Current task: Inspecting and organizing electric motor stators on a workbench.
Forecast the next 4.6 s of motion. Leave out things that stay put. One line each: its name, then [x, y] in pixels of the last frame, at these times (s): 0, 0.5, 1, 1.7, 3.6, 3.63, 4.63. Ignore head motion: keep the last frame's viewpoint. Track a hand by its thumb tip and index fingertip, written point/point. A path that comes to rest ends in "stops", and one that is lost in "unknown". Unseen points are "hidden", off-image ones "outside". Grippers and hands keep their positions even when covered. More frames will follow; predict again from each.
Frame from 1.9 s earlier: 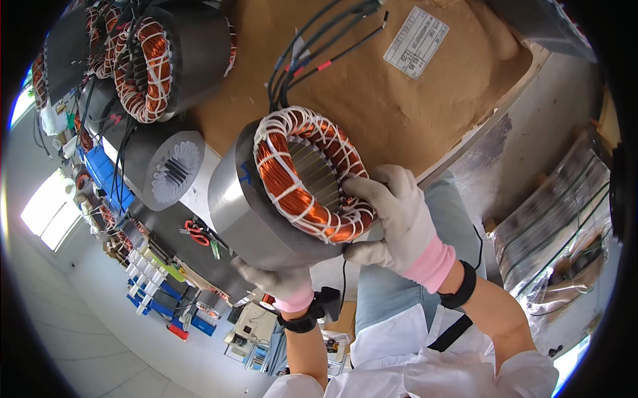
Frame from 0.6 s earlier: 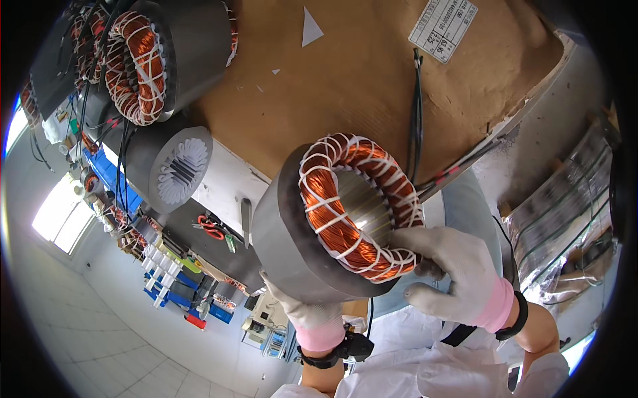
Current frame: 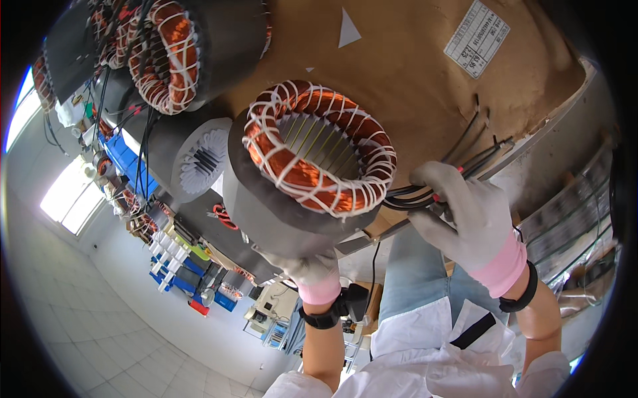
copper-wound motor stator: [307, 169] [346, 211] [334, 203] [314, 186] [319, 212] [318, 214] [322, 238]
left hand: [304, 238]/[273, 216] [313, 246]/[278, 227] [267, 257]/[265, 219] [266, 208]/[281, 181] [384, 287]/[367, 284] [376, 280]/[350, 279] [280, 248]/[303, 224]
right hand: [421, 214]/[424, 178] [437, 266]/[452, 258] [433, 270]/[442, 241] [414, 159]/[434, 143] [429, 236]/[424, 230] [425, 235]/[421, 228] [357, 263]/[349, 231]

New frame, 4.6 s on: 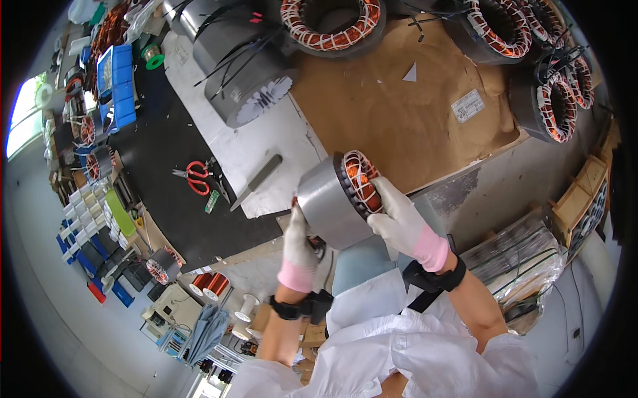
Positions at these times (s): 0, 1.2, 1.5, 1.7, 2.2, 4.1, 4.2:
copper-wound motor stator: [337, 199] [301, 202] [282, 220] [298, 212] [304, 206] [230, 223] [229, 228]
left hand: [290, 203]/[308, 191] [291, 230]/[285, 221] [290, 229]/[283, 221] [295, 227]/[289, 221] [306, 236]/[323, 230] [257, 232]/[243, 228] [261, 234]/[244, 230]
right hand: [372, 217]/[365, 194] [323, 238]/[316, 222] [301, 247]/[295, 240] [344, 232]/[334, 226] [346, 230]/[332, 224] [371, 47]/[407, 37] [365, 37]/[398, 27]

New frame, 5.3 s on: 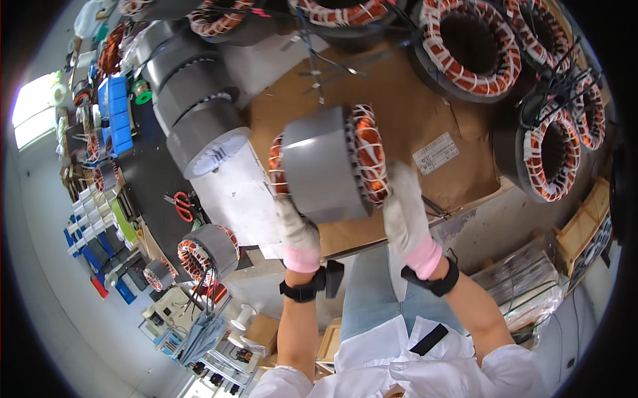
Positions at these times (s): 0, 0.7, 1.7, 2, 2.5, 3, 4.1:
copper-wound motor stator: [327, 164] [354, 221] [332, 202] [352, 233] [343, 214] [327, 198] [322, 200]
left hand: [298, 205]/[273, 189] [288, 269]/[287, 247] [275, 238]/[275, 223] [285, 263]/[280, 243] [273, 237]/[265, 216] [272, 232]/[249, 204] [257, 225]/[257, 204]
right hand: [383, 193]/[378, 172] [389, 294]/[400, 263] [359, 273]/[377, 224] [375, 307]/[383, 272] [378, 295]/[380, 276] [387, 191]/[397, 179] [399, 182]/[412, 177]

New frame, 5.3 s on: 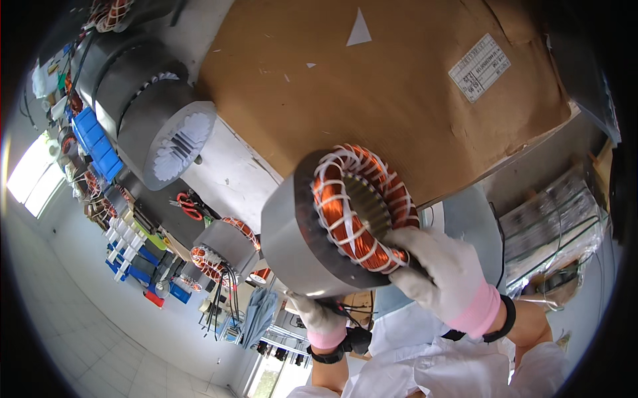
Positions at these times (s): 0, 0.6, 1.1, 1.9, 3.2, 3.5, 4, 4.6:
copper-wound motor stator: [224, 251] [224, 251] [224, 251] [224, 251] [224, 251] [224, 251] [216, 251] [195, 244]
copper-wound motor stator: [337, 221] [319, 206] [352, 231] [288, 196] [352, 191] [347, 191] [347, 191] [333, 187]
left hand: [281, 294]/[301, 264] [302, 284]/[303, 260] [302, 302]/[308, 274] [246, 278]/[245, 241] [346, 259]/[360, 239] [254, 264]/[267, 243] [232, 254]/[236, 234] [381, 264]/[337, 244]
right hand: [391, 276]/[395, 241] [386, 243]/[382, 208] [413, 271]/[411, 233] [452, 173]/[440, 165] [396, 243]/[362, 245] [441, 224]/[425, 217] [459, 205]/[454, 195] [398, 147]/[388, 147]

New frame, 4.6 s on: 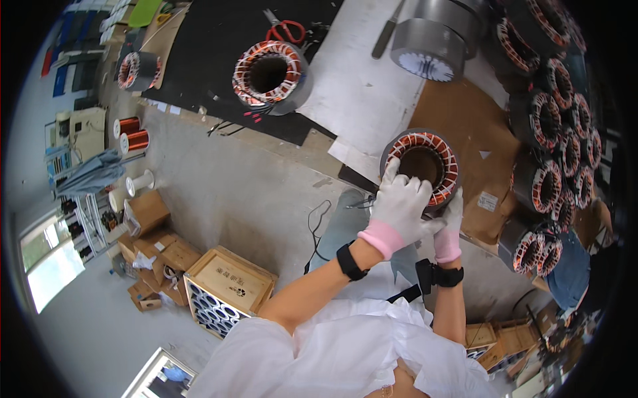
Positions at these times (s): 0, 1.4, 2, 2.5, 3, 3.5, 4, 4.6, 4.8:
copper-wound motor stator: [420, 169] [299, 125] [295, 125] [282, 113] stops
copper-wound motor stator: [521, 248] [521, 248] [521, 248] [521, 248] [521, 248] [510, 245] [483, 238] [434, 191] [418, 178]
left hand: [437, 217]/[423, 192] [266, 130]/[262, 116] [295, 155]/[276, 151] [266, 157]/[264, 147] [478, 256]/[491, 249] [495, 273]/[498, 257] [474, 228]/[470, 229] [396, 166]/[417, 175] [382, 171]/[385, 163]
right hand: [456, 189]/[440, 183] [310, 179]/[302, 148] [333, 176]/[341, 137] [331, 183]/[336, 158] [504, 273]/[506, 269] [499, 267]/[509, 264] [498, 254]/[493, 244] [441, 220]/[446, 203] [429, 218]/[434, 199]

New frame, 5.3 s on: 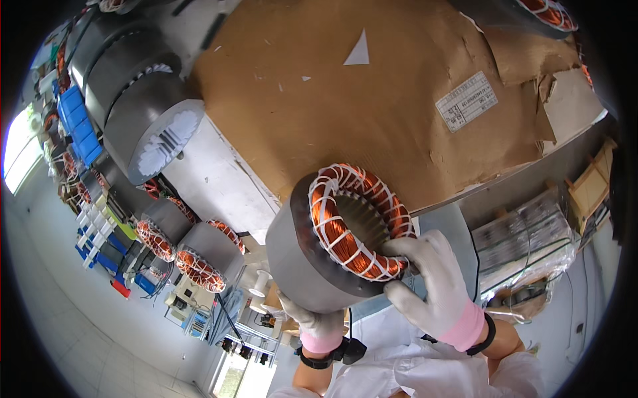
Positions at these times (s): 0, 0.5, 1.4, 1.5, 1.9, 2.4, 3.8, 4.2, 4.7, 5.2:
copper-wound motor stator: [339, 239] [315, 219] [315, 216] [305, 211] [331, 233] [301, 210] [376, 192] [367, 190] [359, 191] [340, 189]
left hand: [272, 297]/[287, 245] [273, 275]/[286, 239] [311, 293]/[305, 268] [296, 292]/[292, 263] [300, 301]/[303, 288] [234, 271]/[244, 237] [383, 259]/[367, 240] [359, 268]/[355, 253] [408, 276]/[370, 269] [380, 244]/[348, 255]
right hand: [394, 286]/[394, 248] [370, 260]/[373, 205] [373, 258]/[376, 217] [363, 255]/[368, 216] [390, 272]/[393, 239] [450, 189]/[441, 182] [424, 225]/[395, 237] [487, 203]/[479, 186] [459, 239]/[454, 232] [410, 252]/[403, 232]

